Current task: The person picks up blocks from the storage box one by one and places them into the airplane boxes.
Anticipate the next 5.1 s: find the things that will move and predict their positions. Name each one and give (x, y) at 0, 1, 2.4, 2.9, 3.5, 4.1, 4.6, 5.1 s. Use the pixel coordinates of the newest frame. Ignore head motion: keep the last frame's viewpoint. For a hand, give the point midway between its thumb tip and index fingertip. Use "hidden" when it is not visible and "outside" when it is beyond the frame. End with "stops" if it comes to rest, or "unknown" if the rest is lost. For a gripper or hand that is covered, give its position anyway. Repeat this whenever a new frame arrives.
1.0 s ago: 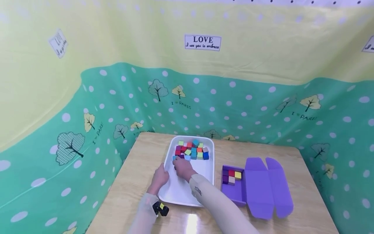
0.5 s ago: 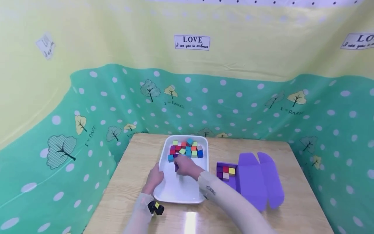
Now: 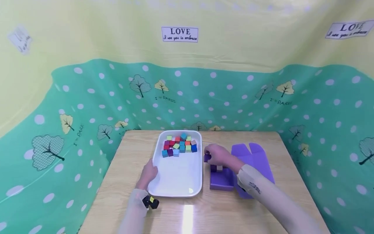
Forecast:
dark purple block: (207, 157) (225, 166) hidden hidden hidden hidden hidden hidden
teal block: (183, 137) (183, 137) (183, 137) (183, 137) (189, 141) (194, 145) (217, 162) (218, 171)
right hand: (205, 159) (224, 169) (217, 167) (178, 149) (179, 144) (192, 146) (215, 164) (216, 171)

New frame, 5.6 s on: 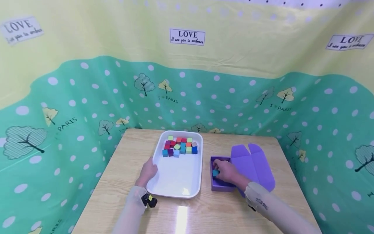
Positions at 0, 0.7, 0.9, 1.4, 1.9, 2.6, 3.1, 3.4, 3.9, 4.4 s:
teal block: (183, 150) (183, 150) (183, 150) (183, 150) (183, 150) (186, 153) (189, 154) (205, 158) (222, 168) (220, 172)
right hand: (213, 172) (213, 174) (218, 176) (216, 172) (182, 156) (179, 157) (186, 157) (203, 160) (220, 170) (219, 175)

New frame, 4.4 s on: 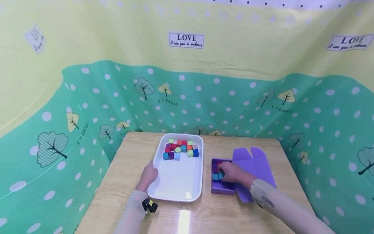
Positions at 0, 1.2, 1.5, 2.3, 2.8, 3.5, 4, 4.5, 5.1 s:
light green block: (191, 153) (191, 153) (191, 153) hidden hidden (219, 165) (228, 173) stops
right hand: (220, 178) (213, 172) (199, 164) (187, 159) (188, 160) (218, 167) (227, 175) stops

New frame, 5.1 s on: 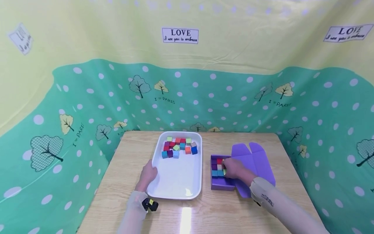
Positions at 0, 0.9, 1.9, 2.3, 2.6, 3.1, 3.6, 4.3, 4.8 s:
orange block: (188, 150) (188, 150) (188, 150) (188, 150) (194, 153) (203, 157) (213, 161) (220, 179) (221, 180)
right hand: (225, 174) (224, 175) (212, 181) (187, 159) (182, 154) (185, 154) (211, 164) (219, 180) (221, 178)

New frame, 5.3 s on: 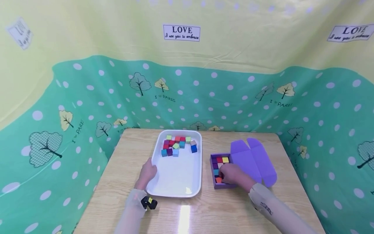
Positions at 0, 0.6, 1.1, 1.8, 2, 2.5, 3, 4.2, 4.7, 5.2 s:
dark blue block: (194, 148) (194, 148) (194, 148) hidden hidden hidden hidden (222, 172) (222, 176) (222, 178)
right hand: (221, 181) (219, 181) (218, 179) (184, 151) (184, 149) (186, 149) (193, 152) (223, 174) (223, 177) (222, 179)

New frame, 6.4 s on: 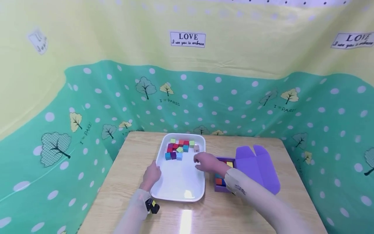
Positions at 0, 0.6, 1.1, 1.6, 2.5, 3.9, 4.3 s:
light blue block: (179, 156) (179, 156) (178, 156) (196, 156) (233, 177) (230, 180) (232, 182)
right hand: (193, 166) (173, 159) (177, 160) (193, 159) (230, 178) (229, 181) (214, 175)

